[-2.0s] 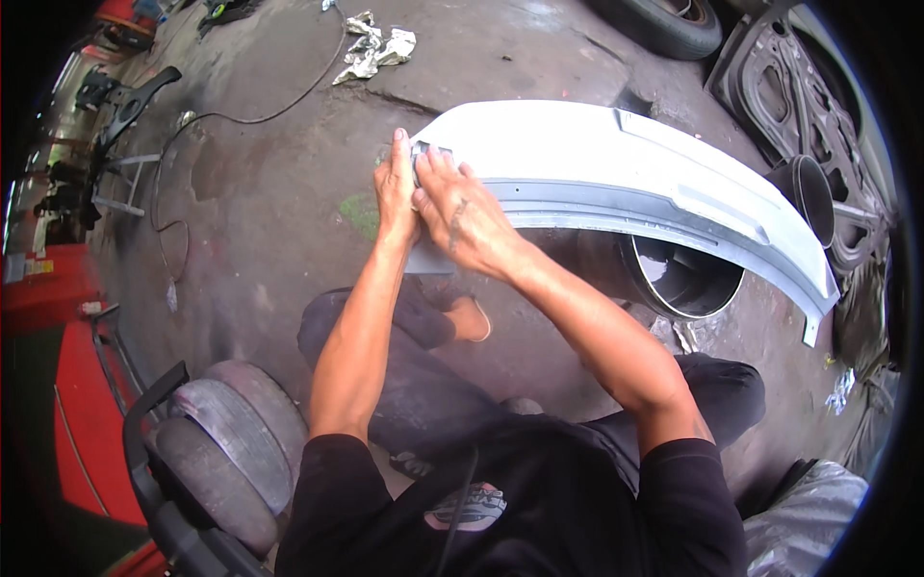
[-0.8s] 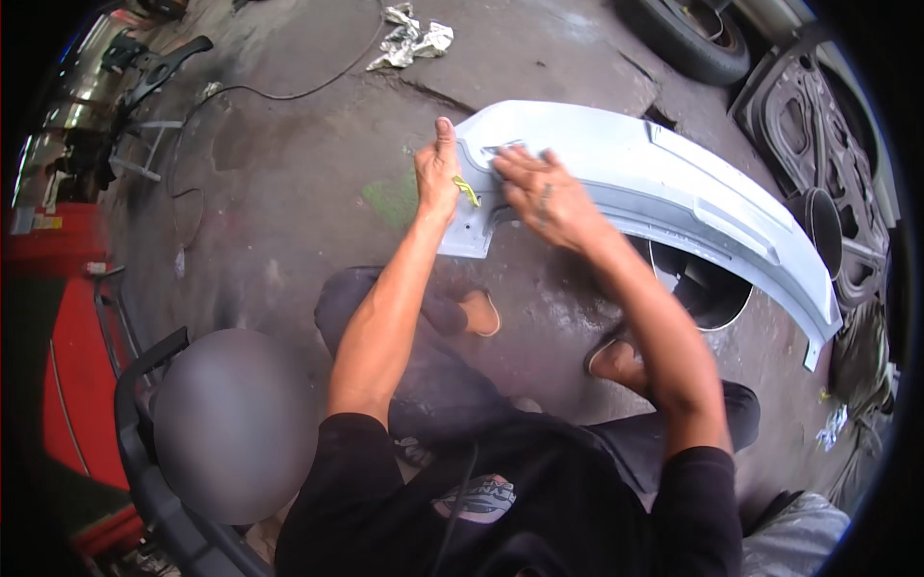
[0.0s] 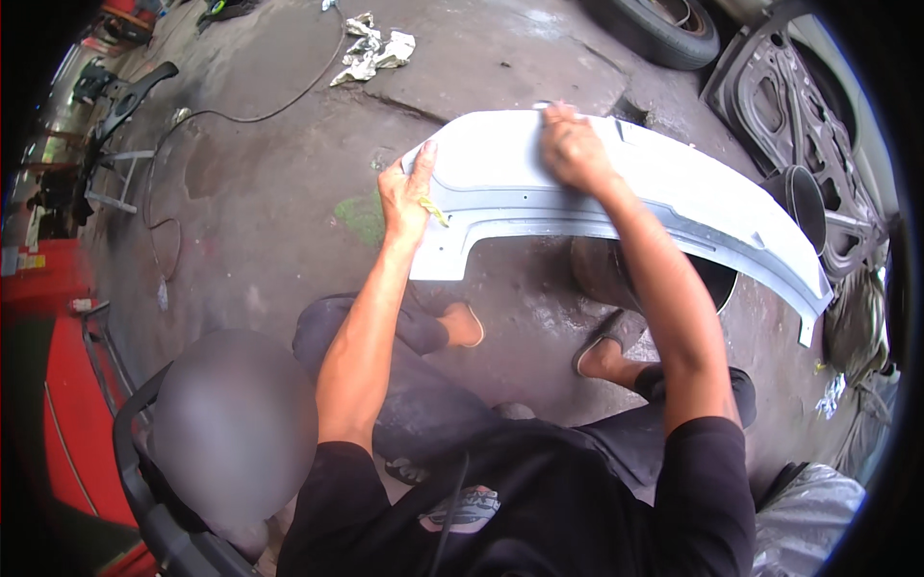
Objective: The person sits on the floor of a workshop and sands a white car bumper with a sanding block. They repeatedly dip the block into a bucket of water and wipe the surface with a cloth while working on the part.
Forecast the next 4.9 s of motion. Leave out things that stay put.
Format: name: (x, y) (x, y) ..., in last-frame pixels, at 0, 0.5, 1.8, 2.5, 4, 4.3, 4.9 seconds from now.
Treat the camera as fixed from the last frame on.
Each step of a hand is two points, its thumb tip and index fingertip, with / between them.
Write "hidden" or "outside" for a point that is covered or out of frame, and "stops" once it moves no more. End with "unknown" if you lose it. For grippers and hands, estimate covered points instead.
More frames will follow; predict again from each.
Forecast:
white curved car bumper panel: (642, 185) (677, 194) (648, 190) (654, 193) (644, 171) (649, 176) (647, 179)
small grey sanding block: (550, 111) (602, 117) (658, 185) (497, 173) (564, 127) (630, 162) (674, 188)
left hand: (436, 147)/(435, 149) (456, 157)/(447, 147) (455, 147)/(442, 141) (458, 152)/(456, 144) (476, 163)/(471, 148) (472, 160)/(467, 149) (465, 156)/(459, 144)
right hand: (543, 141)/(545, 115) (592, 135)/(597, 121) (633, 208)/(630, 183) (489, 237)/(484, 193) (579, 160)/(576, 137) (624, 185)/(621, 168) (681, 213)/(682, 198)

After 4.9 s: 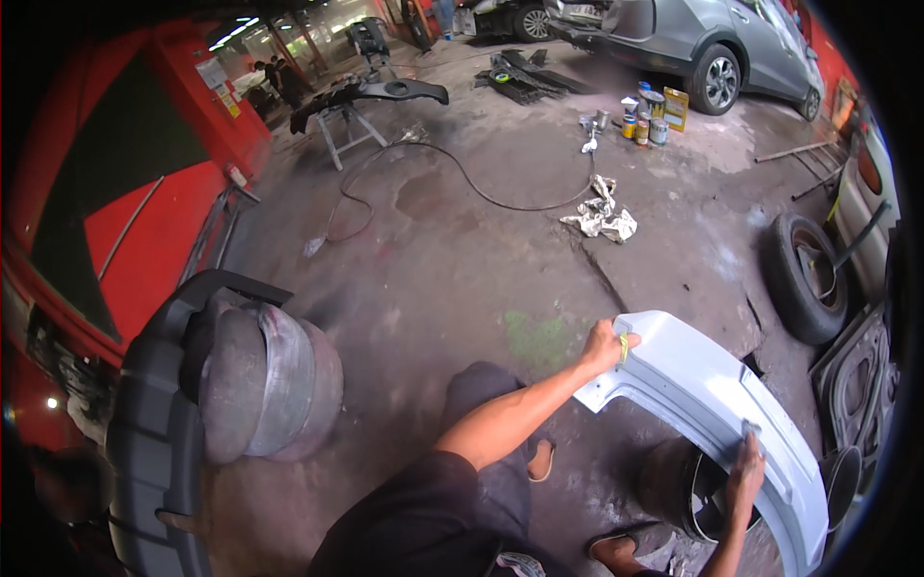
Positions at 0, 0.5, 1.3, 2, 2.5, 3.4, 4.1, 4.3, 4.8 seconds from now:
white curved car bumper panel: (736, 411) (739, 412) (733, 409) (737, 408) (739, 414) (746, 430) (751, 436) stops
small grey sanding block: (751, 431) (785, 482) (756, 444) (787, 483) (788, 483) (773, 466) (768, 484) (785, 500) (782, 475)
left hand: (636, 338)/(635, 328) (641, 337)/(638, 327) (642, 336)/(633, 319) (641, 295)/(634, 272) (676, 439)/(709, 389) (653, 413)/(701, 389) (661, 404)/(713, 396) (654, 397)/(706, 389) (687, 440)/(724, 403)
right hand: (745, 452)/(752, 442) (778, 489)/(782, 480) (753, 462)/(763, 450) (776, 498)/(788, 481) (774, 500)/(788, 481) (760, 481)/(770, 467) (742, 499)/(766, 484) (762, 515)/(784, 498) (772, 499)/(778, 485)

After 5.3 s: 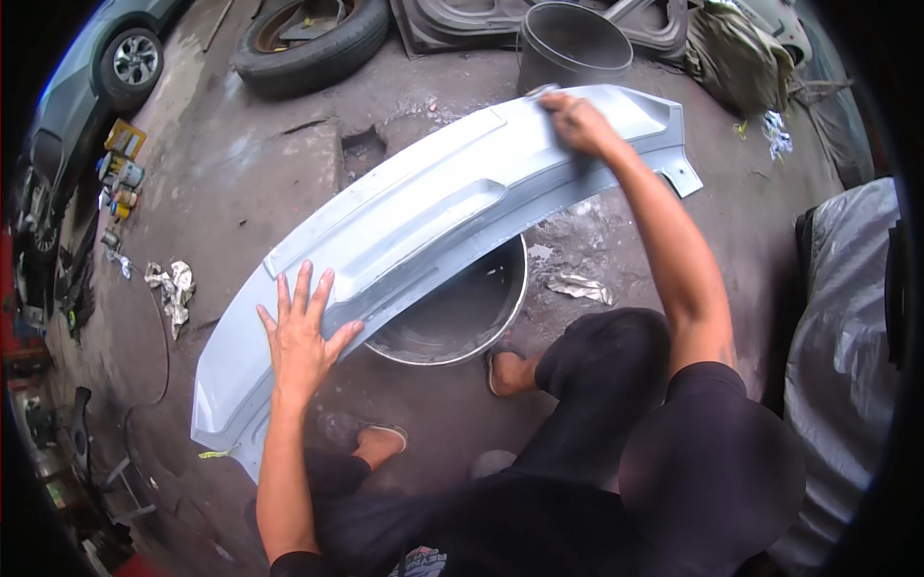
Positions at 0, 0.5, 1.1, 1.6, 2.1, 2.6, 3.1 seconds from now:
white curved car bumper panel: (401, 231) (394, 221) (300, 256) (330, 302) (353, 322) (338, 317) (352, 296)
small grey sanding block: (546, 95) (502, 151) (439, 238) (441, 251) (507, 215) (496, 264) (562, 209)
left hand: (358, 332)/(326, 279) (289, 240)/(269, 233) (261, 277)/(221, 275) (310, 342)/(265, 332) (321, 357)/(304, 355) (326, 361)/(314, 343) (307, 396)/(297, 360)
right hand: (565, 113)/(554, 100) (535, 242)/(518, 240) (416, 201)/(400, 202) (403, 215)/(389, 219) (504, 186)/(487, 177) (519, 271)/(514, 243) (601, 263)/(585, 219)

